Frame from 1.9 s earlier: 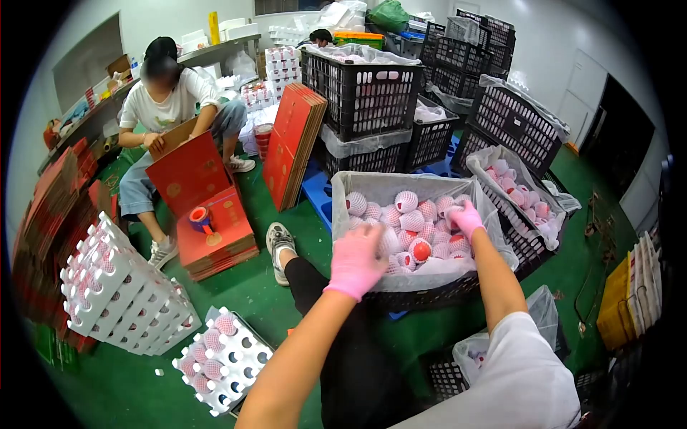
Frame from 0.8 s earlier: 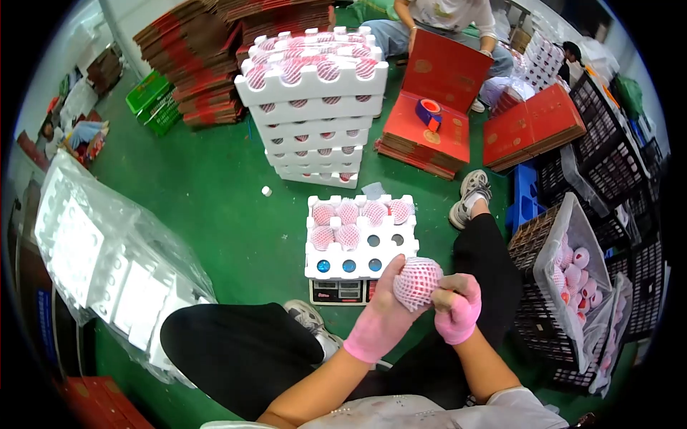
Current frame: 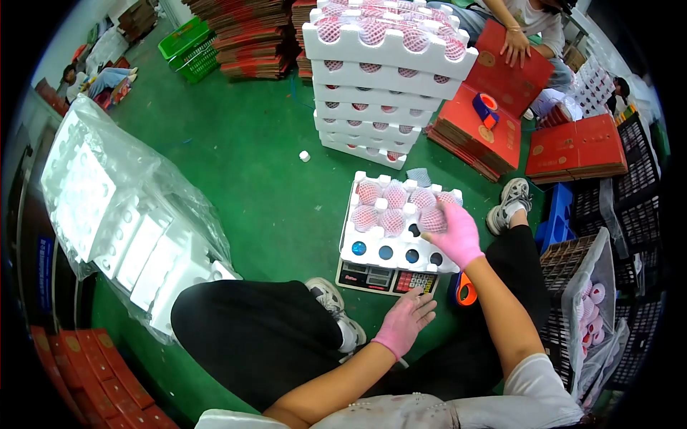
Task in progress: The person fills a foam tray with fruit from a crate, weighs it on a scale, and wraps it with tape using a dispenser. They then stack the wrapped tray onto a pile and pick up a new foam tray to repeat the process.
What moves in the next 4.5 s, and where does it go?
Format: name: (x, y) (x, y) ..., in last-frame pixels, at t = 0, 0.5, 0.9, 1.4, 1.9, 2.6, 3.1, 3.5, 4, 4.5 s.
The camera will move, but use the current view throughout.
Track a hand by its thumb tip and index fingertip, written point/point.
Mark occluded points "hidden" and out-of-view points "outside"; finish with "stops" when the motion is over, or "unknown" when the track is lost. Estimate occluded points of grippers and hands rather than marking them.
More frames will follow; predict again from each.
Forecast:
red fruit in foam net: (432, 220) (414, 228) stops
red fruit in foam net: hidden hidden hidden hidden hidden (606, 318) (475, 317) (463, 234) (446, 228) (445, 230)
left hand: (415, 299)/(418, 289) (413, 295)/(417, 287) (421, 297)/(420, 293) (440, 308)/(435, 303) (437, 309)/(436, 301) (446, 303)/(445, 296) (473, 323)/(466, 289) (425, 293)/(422, 279) (429, 298)/(431, 290) (432, 302)/(431, 299)
right hand: (426, 235)/(440, 208) (425, 237)/(430, 222) (465, 256)/(485, 219) (580, 353)/(588, 349) (610, 315)/(609, 308) (599, 323)/(614, 317) (482, 339)/(498, 298) (464, 248)/(474, 220) (441, 235)/(443, 232) (624, 305)/(632, 297)

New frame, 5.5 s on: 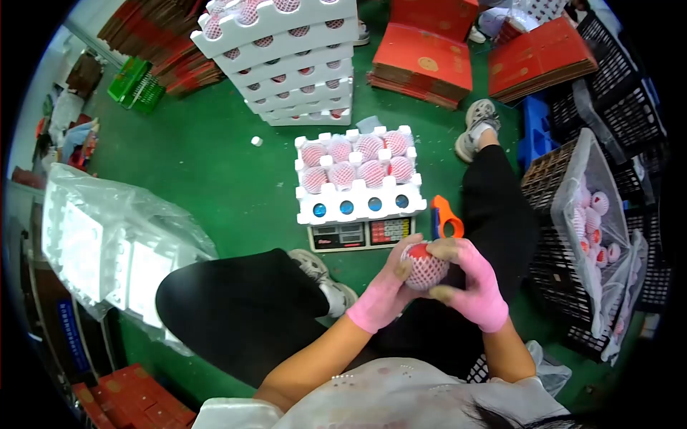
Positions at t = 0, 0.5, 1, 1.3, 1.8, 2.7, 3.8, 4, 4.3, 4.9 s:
red fruit in foam net: (424, 265) (388, 261) (403, 225) (401, 195) stops
red fruit in foam net: hidden hidden hidden hidden hidden (612, 255) (371, 204) (371, 200) (370, 201) (376, 200)
left hand: (405, 258)/(422, 237) (368, 238)/(394, 244) (368, 231)/(398, 237) (376, 238)/(391, 236) (380, 246)/(388, 241) (408, 243)/(412, 234) (376, 240)/(352, 222) (422, 272)/(422, 251) (434, 281)/(434, 269) (431, 281)/(431, 271)
right hand: (430, 299)/(433, 260) (406, 247)/(402, 233) (405, 241)/(401, 208) (405, 205)/(403, 186) (545, 212)/(557, 189) (616, 266)/(621, 243) (377, 220)/(369, 186) (377, 207)/(369, 186) (377, 202)/(370, 191) (559, 348)/(570, 336)

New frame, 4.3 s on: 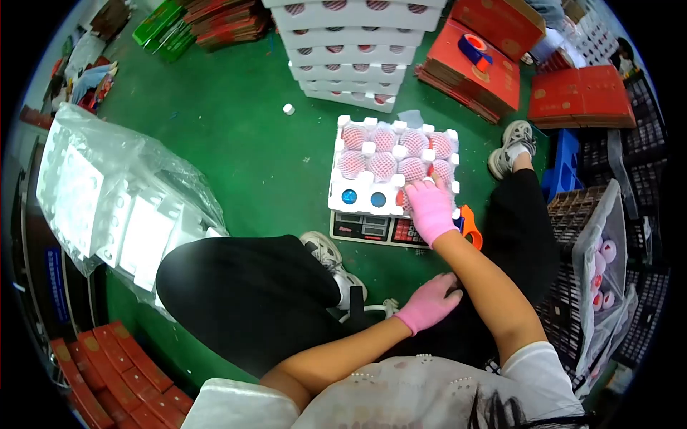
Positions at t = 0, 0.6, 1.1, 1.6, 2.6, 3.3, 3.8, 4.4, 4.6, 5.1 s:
red fruit in foam net: hidden hidden hidden (482, 387) (490, 421) (501, 350) (490, 330) (493, 360) (454, 326) (394, 271)
red fruit in foam net: hidden hidden hidden hidden hidden (521, 396) (531, 377) (515, 334) (481, 289) (402, 227)
left hand: (459, 295)/(459, 282) (452, 292)/(451, 282) (461, 299)/(461, 290) (462, 287)/(462, 267) (507, 416)/(499, 415) (514, 327)/(520, 346) (498, 310)/(507, 321) (506, 360)/(524, 329) (468, 322)/(471, 287) (395, 249)/(384, 214)
right hand: (414, 202)/(410, 189) (547, 377)/(558, 368) (467, 373)/(465, 367) (484, 387)/(487, 386) (465, 386)/(465, 385) (546, 410)/(535, 385) (560, 381)/(548, 369) (518, 371)/(550, 329) (497, 332)/(503, 281) (413, 250)/(421, 227)

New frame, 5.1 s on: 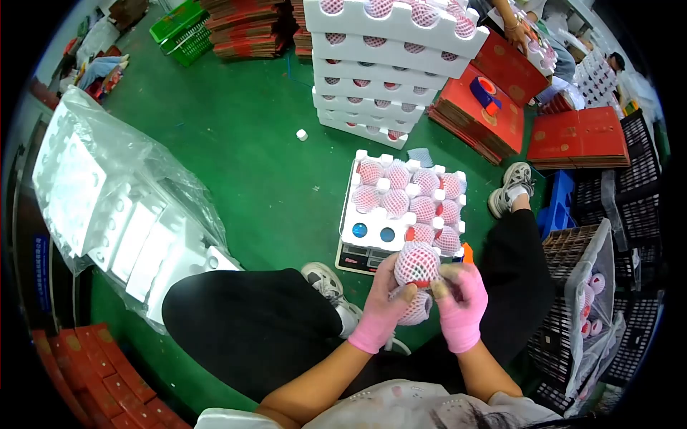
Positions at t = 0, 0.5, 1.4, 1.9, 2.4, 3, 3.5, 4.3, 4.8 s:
orange and blue tape dispenser: (466, 255) (466, 255) (466, 255) (466, 255) (466, 255) (466, 255) (466, 263) (478, 272) (449, 219)
red fruit in foam net: (412, 306) (402, 306) (372, 272) (380, 271) (357, 228) stops
red fruit in foam net: (416, 265) (411, 267) (388, 230) stops
left hand: (416, 286)/(405, 253) (395, 276)/(408, 259) (352, 266)/(370, 257) (354, 262)/(374, 257) (388, 282)/(397, 277) (422, 314)/(430, 309) (413, 305)/(423, 300) (343, 160)/(372, 127) (413, 180)/(415, 184)
right hand: (431, 287)/(442, 267) (431, 288)/(420, 275) (395, 240)/(392, 218) (389, 288)/(379, 253) (360, 238)/(360, 214) (485, 251)/(477, 254) (458, 275)/(468, 277) (467, 311)/(469, 274) (468, 250)/(460, 227)

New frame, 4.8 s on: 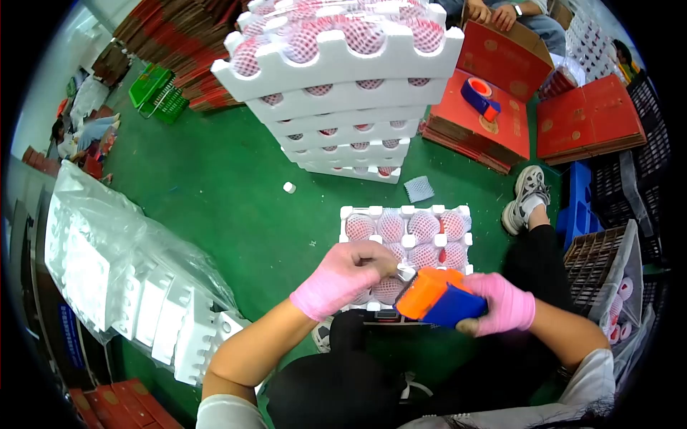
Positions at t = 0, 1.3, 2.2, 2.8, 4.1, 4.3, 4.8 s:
orange and blue tape dispenser: (439, 299) (506, 216) (503, 237) (504, 210) (382, 342) (391, 340) (505, 264)
left hand: (389, 268)/(393, 268) (333, 224)/(334, 227) (338, 222)/(340, 226) (307, 231)/(307, 227) (381, 303)/(395, 274) (381, 300)/(385, 296) (329, 257)/(335, 256)
right hand: (461, 332)/(453, 304) (520, 239)/(521, 224) (482, 242)/(492, 249) (488, 221)/(498, 223) (433, 341)/(430, 295) (442, 342)/(446, 305) (523, 275)/(527, 254)

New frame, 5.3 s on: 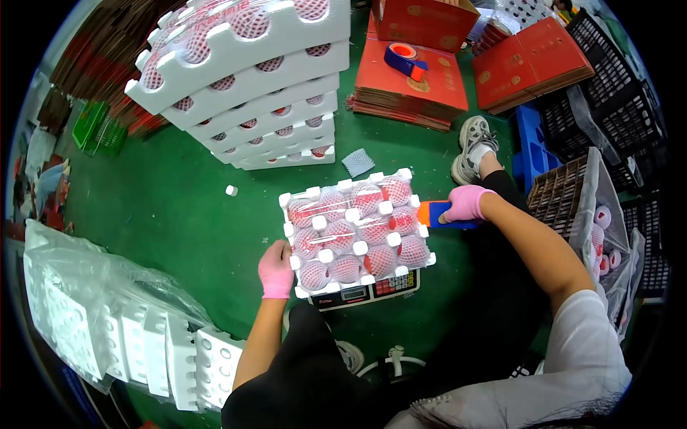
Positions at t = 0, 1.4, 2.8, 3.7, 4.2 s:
orange and blue tape dispenser: (442, 214) (380, 272) (472, 234) (439, 244) (463, 239)
left hand: (289, 246)/(289, 249) (329, 279)/(344, 253) (275, 281)/(281, 283) (299, 274)/(288, 271) (265, 263)/(262, 255)
right hand: (442, 223)/(458, 214) (390, 313)/(380, 271) (482, 250)/(490, 231) (445, 256)/(454, 253) (459, 245)/(465, 245)

